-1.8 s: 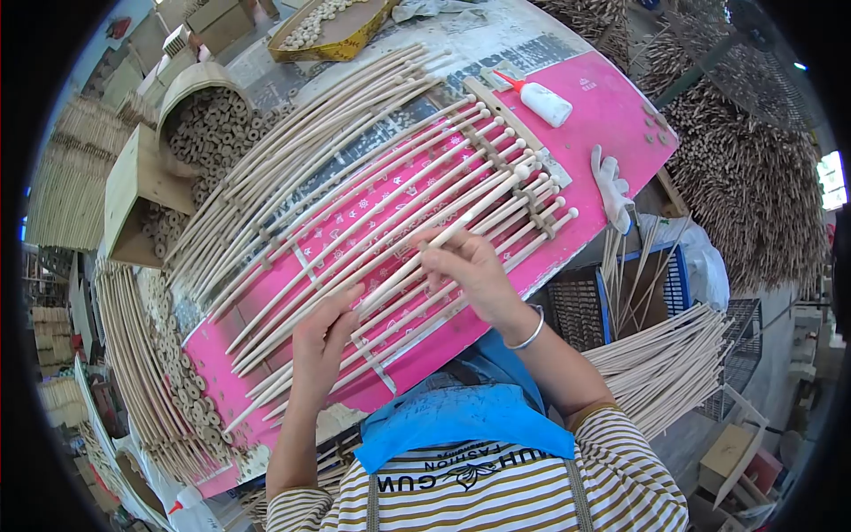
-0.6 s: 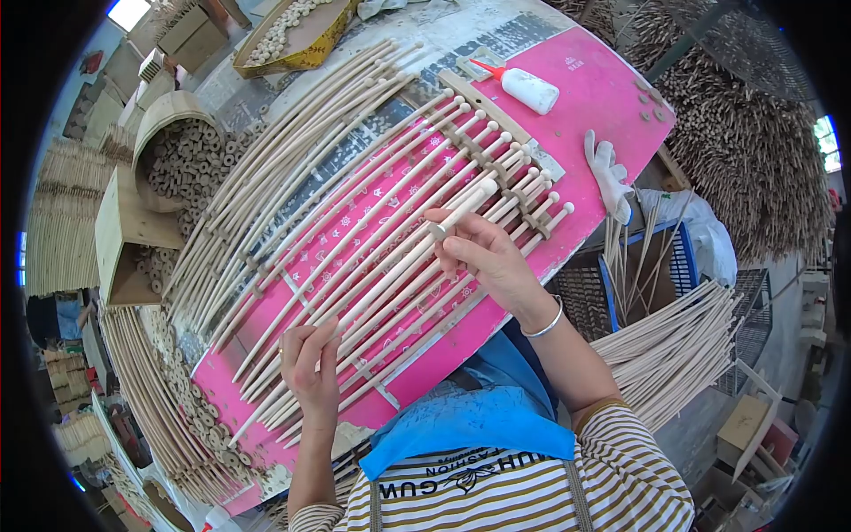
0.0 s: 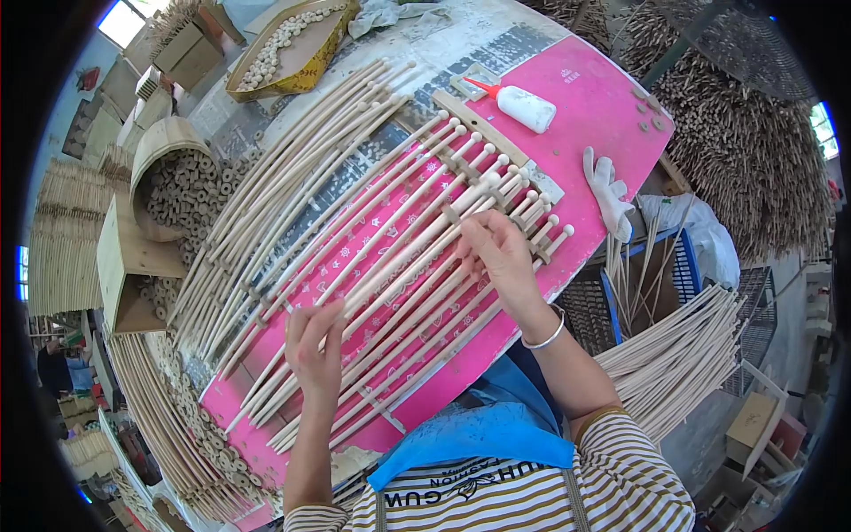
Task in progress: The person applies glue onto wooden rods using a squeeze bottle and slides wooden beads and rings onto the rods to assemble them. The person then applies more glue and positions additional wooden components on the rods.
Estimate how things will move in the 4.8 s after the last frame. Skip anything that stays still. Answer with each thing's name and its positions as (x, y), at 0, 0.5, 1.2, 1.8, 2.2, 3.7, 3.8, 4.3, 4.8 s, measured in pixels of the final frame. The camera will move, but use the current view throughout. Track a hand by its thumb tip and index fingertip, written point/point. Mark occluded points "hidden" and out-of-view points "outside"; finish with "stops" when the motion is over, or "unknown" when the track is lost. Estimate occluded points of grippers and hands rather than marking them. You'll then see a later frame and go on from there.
ball-tipped wooden rod with ring: (366, 289) (363, 257) (365, 254) (365, 255) (354, 269) stops
ball-tipped wooden rod with ring: (326, 235) (326, 235) (326, 235) (326, 235) (326, 244) (360, 317) (362, 319) (354, 326) (353, 325)
left hand: (340, 319)/(338, 304) (363, 253)/(362, 241) (365, 260)/(364, 244) (364, 257)/(364, 245) (316, 264)/(317, 246) (337, 362)/(308, 311) (338, 363)/(310, 315) (329, 377)/(323, 349) (330, 367)/(329, 345)
right hand: (466, 221)/(461, 230) (486, 231)/(475, 235) (489, 196)/(479, 165) (470, 171)/(456, 155) (490, 196)/(484, 181) (351, 339)/(337, 318) (354, 344)/(340, 325) (417, 262)/(405, 251) (432, 255)/(419, 245)

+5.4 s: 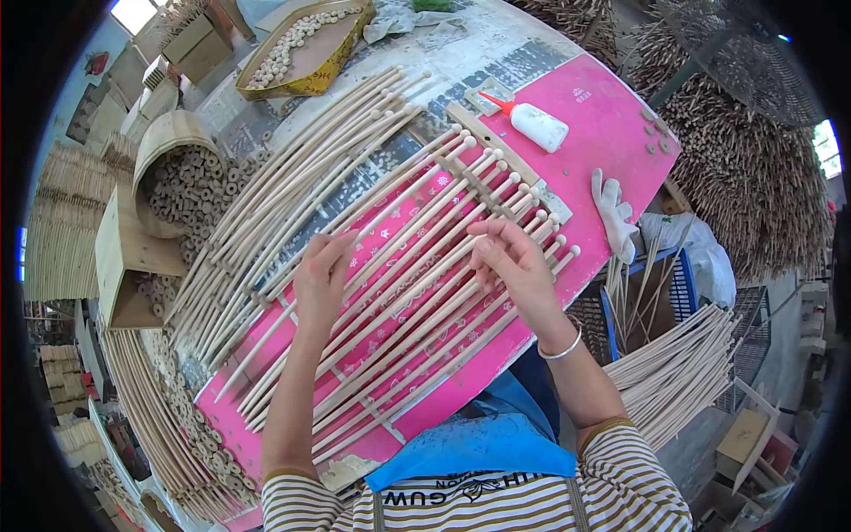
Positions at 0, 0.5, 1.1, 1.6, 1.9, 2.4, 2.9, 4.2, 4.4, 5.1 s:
ball-tipped wooden rod with ring: (343, 253) (362, 245) (355, 248) (358, 251) (339, 265) stops
ball-tipped wooden rod with ring: (324, 231) (324, 231) (324, 231) (324, 231) (329, 239) (316, 244) (356, 301) (357, 338) (354, 338) (353, 321)
left hand: (347, 255)/(352, 237) (368, 240)/(372, 224) (357, 242)/(362, 225) (364, 242)/(366, 226) (322, 256)/(322, 236) (282, 292)/(285, 272) (281, 392)/(261, 360) (319, 393)/(318, 367) (320, 390)/(318, 365) (321, 360)/(321, 335)
right hand: (483, 239)/(471, 233) (491, 237)/(477, 229) (459, 158)/(445, 144) (459, 164)/(450, 155) (484, 156)/(475, 143) (448, 256)/(437, 235) (413, 241)/(396, 261) (416, 283)/(403, 260) (421, 286)/(406, 259) (437, 239)/(439, 252)

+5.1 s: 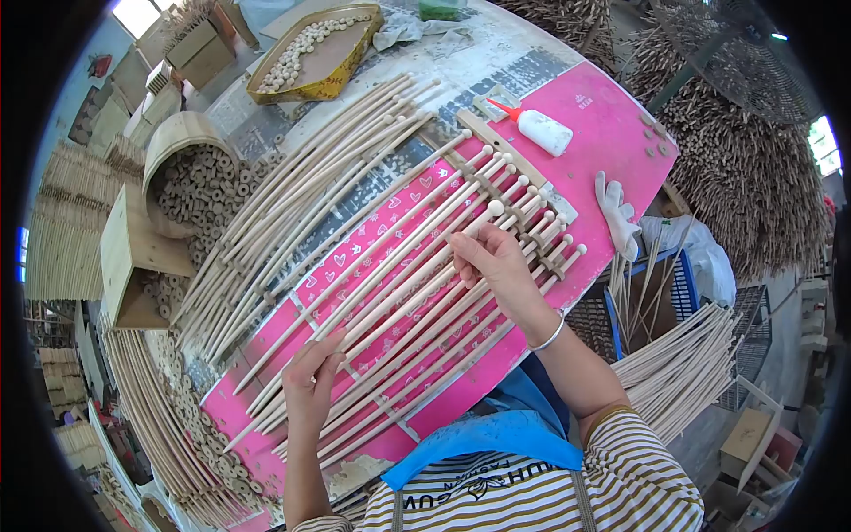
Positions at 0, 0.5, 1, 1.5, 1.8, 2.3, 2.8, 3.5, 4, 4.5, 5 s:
ball-tipped wooden rod with ring: (368, 319) (349, 242) (351, 256) (344, 253) stops
ball-tipped wooden rod with ring: (311, 217) (311, 217) (311, 217) (318, 243) (349, 312) (357, 331) (369, 334) (364, 336) (329, 284) (346, 242) (348, 235)
left hand: (339, 356)/(340, 332) (348, 243)/(353, 229) (351, 242)/(353, 224) (300, 272)/(307, 248) (305, 362)/(306, 334) (349, 372)/(327, 327) (348, 377)/(325, 333) (332, 385)/(330, 361) (317, 297)/(319, 279) (355, 228)/(360, 217) (362, 235)/(360, 215)
right hand: (456, 235)/(457, 249) (492, 213)/(476, 220) (489, 226)/(473, 230) (445, 261)/(429, 255) (406, 253)/(391, 267) (368, 325)/(353, 339) (388, 339)/(374, 319) (452, 275)/(431, 250) (456, 261)/(444, 261) (485, 264)/(471, 262) (773, 401)/(786, 414)

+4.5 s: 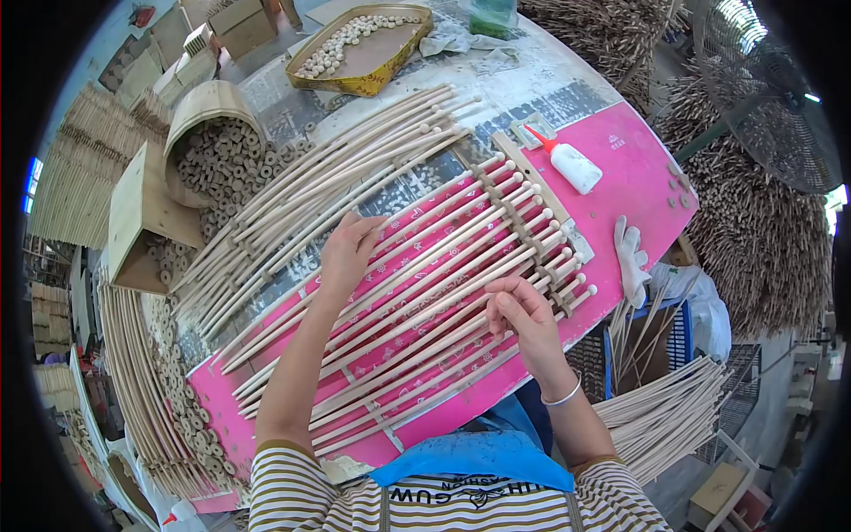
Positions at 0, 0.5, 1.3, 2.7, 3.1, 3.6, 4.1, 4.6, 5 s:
ball-tipped wooden rod with ring: (360, 242) (364, 238) (329, 261) stops
left hand: (376, 233)/(382, 222) (381, 241)/(382, 221) (392, 250)/(372, 226) (362, 357)/(366, 336) (368, 368)/(373, 352) (367, 344)/(354, 325) (348, 263)/(327, 234) (344, 254)/(331, 226) (368, 257)/(356, 228)
right hand: (501, 293)/(488, 289) (750, 463)/(760, 476) unknown

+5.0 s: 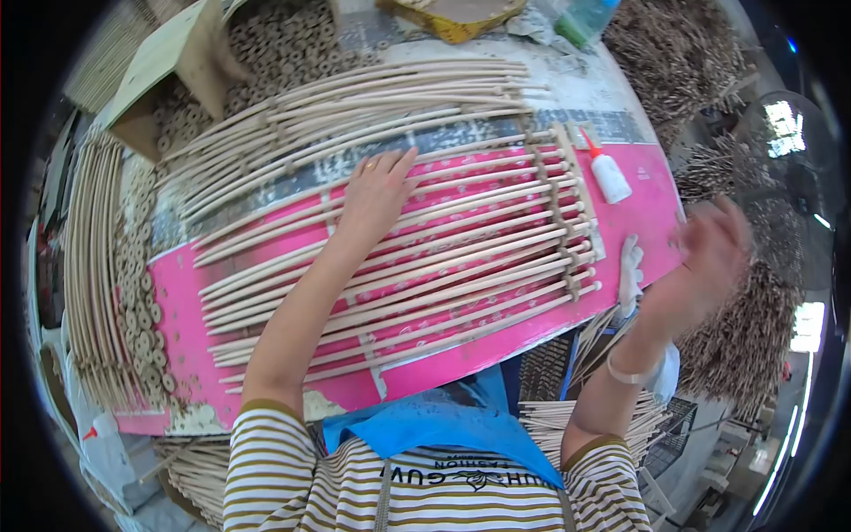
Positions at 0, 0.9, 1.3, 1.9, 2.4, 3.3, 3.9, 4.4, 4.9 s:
white glue bottle with red nozzle: (609, 176) (555, 121) (261, 194) (246, 202) (248, 205) (255, 214) (254, 223) (257, 226) (260, 246)
left hand: (412, 182)/(411, 150) (423, 196)/(412, 156) (414, 190)/(404, 156) (425, 188)/(405, 148) (429, 196)/(413, 155) (404, 217)/(399, 179) (420, 193)/(407, 154) (422, 192)/(407, 157) (398, 190)/(400, 160)
right hand: (704, 219)/(711, 201) (570, 135)/(564, 124) (271, 206)/(271, 163) (260, 211)/(246, 175) (259, 215)/(249, 179) (268, 221)/(254, 189) (268, 236)/(250, 200) (269, 241)/(252, 203) (271, 261)/(250, 226)

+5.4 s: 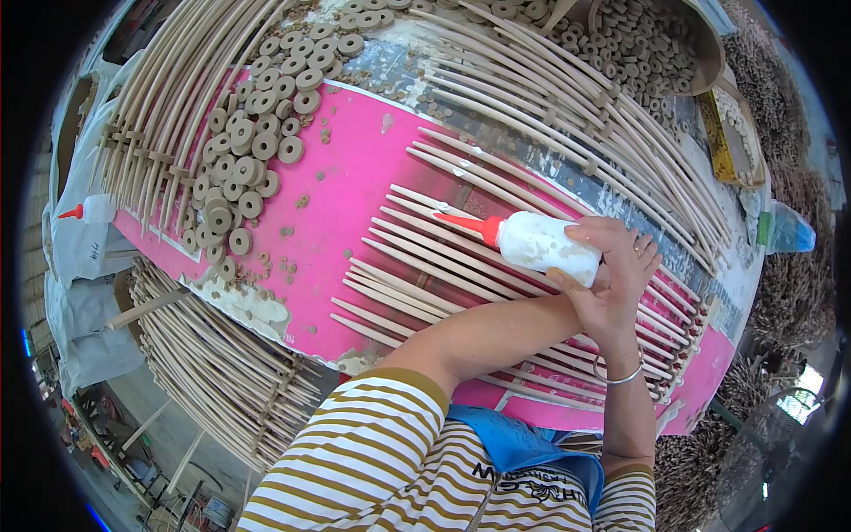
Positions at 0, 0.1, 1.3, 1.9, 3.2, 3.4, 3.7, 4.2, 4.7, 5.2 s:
white glue bottle with red nozzle: (545, 246) (551, 249) (532, 263) (522, 267) (521, 281) (510, 281) (503, 281) (509, 284) (502, 292) (492, 301)
right hand: (547, 274)/(573, 233) (554, 276)/(579, 237) (535, 293)/(555, 250) (527, 298)/(545, 253) (529, 310)/(550, 263) (519, 311)/(530, 263) (515, 309)/(522, 264) (522, 313)/(528, 268) (517, 318)/(520, 277) (505, 323)/(507, 285)

